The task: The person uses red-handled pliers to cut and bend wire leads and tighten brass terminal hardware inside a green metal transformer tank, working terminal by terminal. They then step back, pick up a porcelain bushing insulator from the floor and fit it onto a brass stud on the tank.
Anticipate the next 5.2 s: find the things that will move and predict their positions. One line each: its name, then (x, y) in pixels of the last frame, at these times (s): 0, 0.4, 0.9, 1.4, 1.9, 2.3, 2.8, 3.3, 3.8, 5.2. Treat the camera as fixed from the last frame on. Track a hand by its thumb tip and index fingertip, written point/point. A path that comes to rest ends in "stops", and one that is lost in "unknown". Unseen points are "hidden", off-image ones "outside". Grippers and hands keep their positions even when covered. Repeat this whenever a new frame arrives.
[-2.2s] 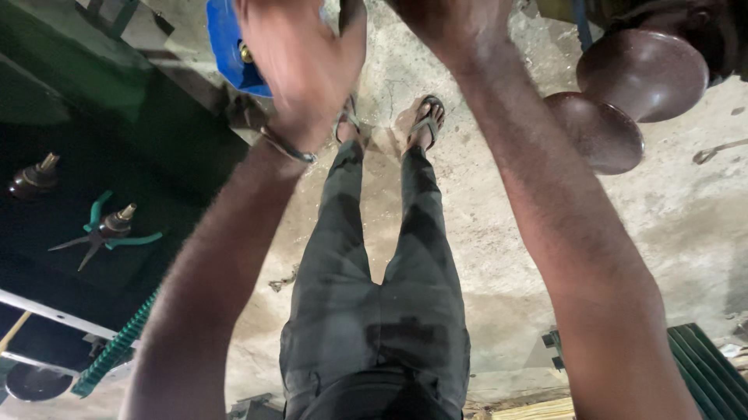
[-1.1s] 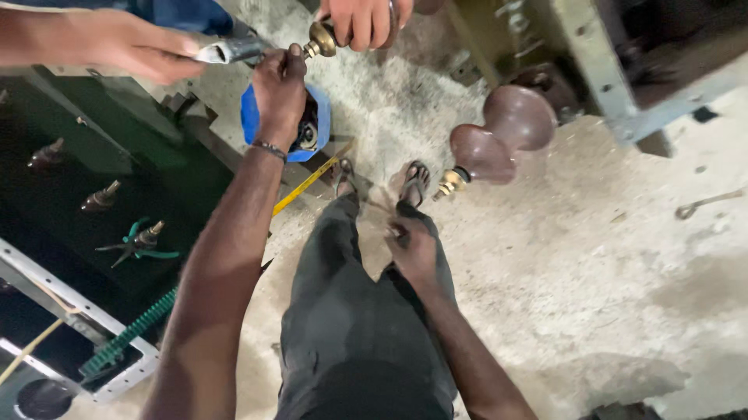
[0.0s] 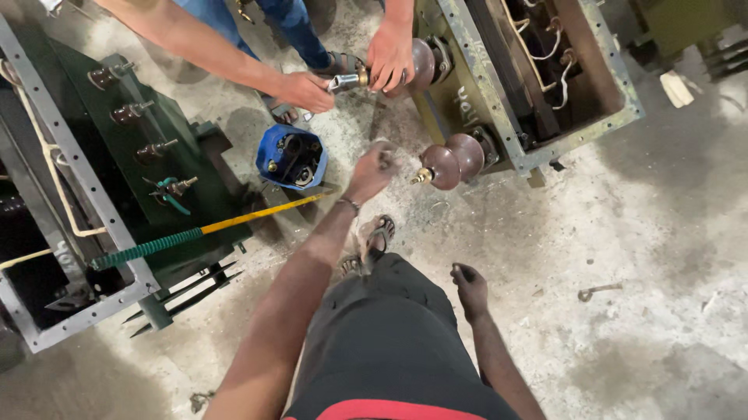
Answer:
small brass nut: hidden hidden hidden (387, 258) (413, 180) (414, 187) stops
left hand: (403, 162)/(394, 148) (347, 282)/(338, 274) (311, 293)/(312, 301) (401, 255)/(391, 245) (418, 179)/(406, 178) (414, 183)/(404, 175) (416, 188)/(407, 185) (416, 185)/(410, 193) (411, 187)/(410, 197) (414, 199)/(410, 196)
right hand: (452, 263)/(451, 261) (456, 360)/(460, 361) (479, 337)/(482, 338) (505, 349)/(505, 350) (524, 356)/(518, 356) (507, 342)/(506, 346) (503, 327)/(502, 330) (497, 341)/(495, 344) (502, 354)/(501, 356) (505, 358)/(504, 367)

